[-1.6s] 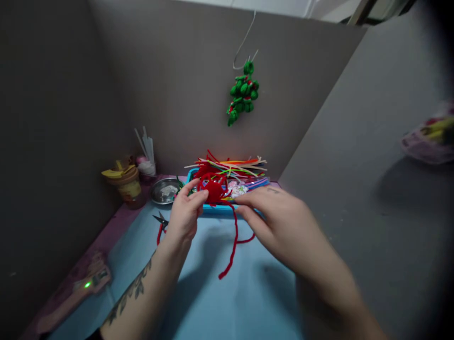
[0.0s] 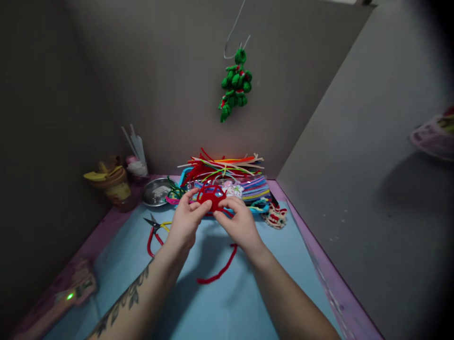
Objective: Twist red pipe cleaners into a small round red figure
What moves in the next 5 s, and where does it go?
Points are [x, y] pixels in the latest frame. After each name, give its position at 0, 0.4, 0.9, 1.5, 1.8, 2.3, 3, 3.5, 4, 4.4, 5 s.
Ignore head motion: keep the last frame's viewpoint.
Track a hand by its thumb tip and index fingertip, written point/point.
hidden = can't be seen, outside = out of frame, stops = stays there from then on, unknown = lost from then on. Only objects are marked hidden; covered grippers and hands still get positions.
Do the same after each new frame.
round red pipe cleaner figure: [211, 198] [211, 198] [210, 197] [212, 197] [216, 193] [210, 196] [212, 207] [223, 191] [218, 194] [217, 193] [228, 187]
right hand: [217, 211]/[217, 211] [217, 212]/[218, 213] [214, 212]/[216, 210] [217, 208]/[217, 210] [222, 203]/[221, 204] [224, 206]/[225, 207] [224, 208]/[224, 210] [233, 199]/[230, 206] [228, 203]/[226, 209] [227, 204]/[223, 210] [238, 197]/[234, 200]

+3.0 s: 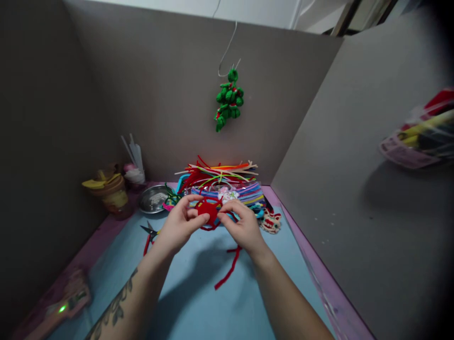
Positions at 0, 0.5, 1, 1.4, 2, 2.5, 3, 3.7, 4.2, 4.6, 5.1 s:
round red pipe cleaner figure: [208, 212] [218, 197] [214, 200] [213, 199] [223, 194] [209, 203] [207, 206] [194, 200] [176, 194] [173, 195] [171, 192]
left hand: [210, 214]/[203, 200] [209, 210]/[196, 194] [215, 213]/[199, 201] [211, 211]/[195, 199] [207, 207]/[192, 192] [211, 211]/[188, 186] [214, 213]/[191, 189] [203, 206]/[179, 185] [183, 199]/[158, 180] [182, 199]/[158, 181] [181, 195]/[153, 180]
right hand: [220, 213]/[219, 216] [228, 205]/[226, 211] [224, 208]/[221, 214] [222, 210]/[219, 216] [233, 202]/[230, 206] [221, 211]/[217, 214] [219, 212]/[217, 218] [203, 237]/[199, 224] unknown

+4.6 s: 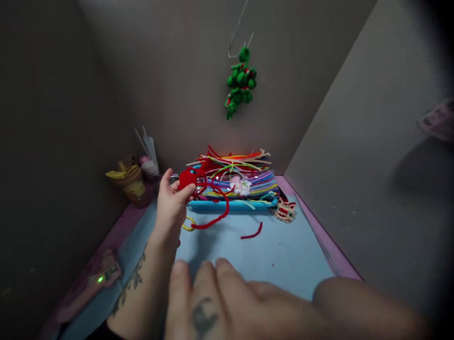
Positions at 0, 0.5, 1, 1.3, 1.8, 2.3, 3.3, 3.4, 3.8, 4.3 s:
round red pipe cleaner figure: [188, 181] [186, 178] [215, 188] [216, 189] [222, 193] stops
left hand: [197, 184]/[172, 168] [196, 180]/[168, 167] [221, 193]/[206, 178] [225, 195]/[209, 177] [230, 199]/[216, 178] [227, 199]/[219, 183] [230, 201]/[223, 185] [229, 201]/[221, 184] [227, 199]/[219, 183] [235, 203]/[222, 182]

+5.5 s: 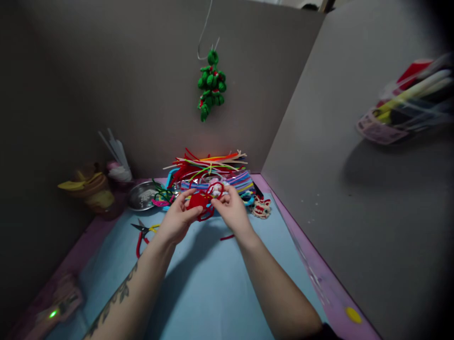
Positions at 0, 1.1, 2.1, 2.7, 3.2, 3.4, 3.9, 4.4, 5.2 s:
round red pipe cleaner figure: [199, 203] [186, 195] [197, 201] [199, 203] [199, 204] [200, 205] [198, 202] stops
left hand: [205, 207]/[196, 190] [193, 198]/[177, 184] [205, 206]/[192, 189] [199, 200]/[196, 190] [203, 204]/[196, 191] [205, 205]/[198, 192] [204, 204]/[198, 191] [203, 203]/[199, 191] [204, 205]/[197, 187]
right hand: [213, 200]/[219, 192] [207, 233]/[204, 237] [214, 203]/[209, 202] [212, 202]/[207, 201] [210, 203]/[206, 202] [211, 203]/[207, 202] [210, 203]/[204, 202] [208, 202]/[206, 199] [209, 203]/[205, 207]

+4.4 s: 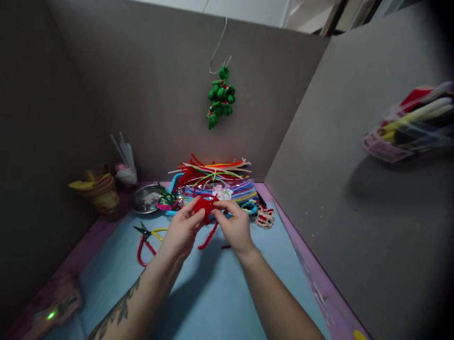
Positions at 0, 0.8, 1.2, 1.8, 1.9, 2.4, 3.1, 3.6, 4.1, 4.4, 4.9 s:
round red pipe cleaner figure: [204, 208] [203, 207] [197, 205] [199, 204] [198, 203] [198, 203] [202, 205] [209, 200] [212, 202] [205, 211] [205, 215]
left hand: [209, 209]/[205, 197] [210, 211]/[203, 193] [203, 204]/[196, 191] [207, 208]/[195, 190] [206, 208]/[195, 190] [207, 209]/[196, 190] [206, 208]/[199, 191] [201, 205]/[192, 189] [195, 208]/[197, 208] [193, 203]/[191, 190] [195, 205]/[197, 195]
right hand: [214, 209]/[211, 205] [213, 210]/[210, 213] [213, 208]/[211, 213] [207, 215]/[208, 227] [207, 215]/[207, 227] [205, 217]/[210, 226] [210, 214]/[211, 208] [221, 204]/[220, 206] [225, 207]/[224, 208] [220, 211]/[220, 213] [219, 213]/[219, 215]

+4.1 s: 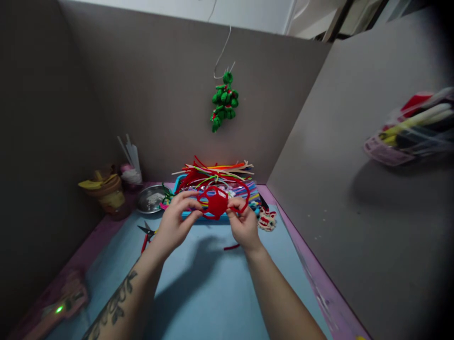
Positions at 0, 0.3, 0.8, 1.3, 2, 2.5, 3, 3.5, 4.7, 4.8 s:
round red pipe cleaner figure: [215, 203] [208, 211] [208, 215] [218, 200] [205, 205] [204, 204] [210, 200] [208, 200] [208, 206] [209, 205]
left hand: [199, 209]/[200, 208] [196, 203]/[195, 191] [199, 206]/[200, 196] [197, 199]/[189, 191] [212, 209]/[197, 195] [209, 208]/[190, 192] [207, 207]/[188, 191] [208, 210]/[186, 190] [214, 213]/[196, 191] [215, 214]/[197, 191]
right hand: [227, 208]/[227, 209] [223, 212]/[223, 214] [221, 214]/[221, 216] [228, 208]/[228, 210] [218, 216]/[215, 213] [217, 216]/[214, 218] [219, 209]/[220, 213] [217, 213]/[217, 212] [222, 210]/[221, 215] [223, 209]/[221, 215]

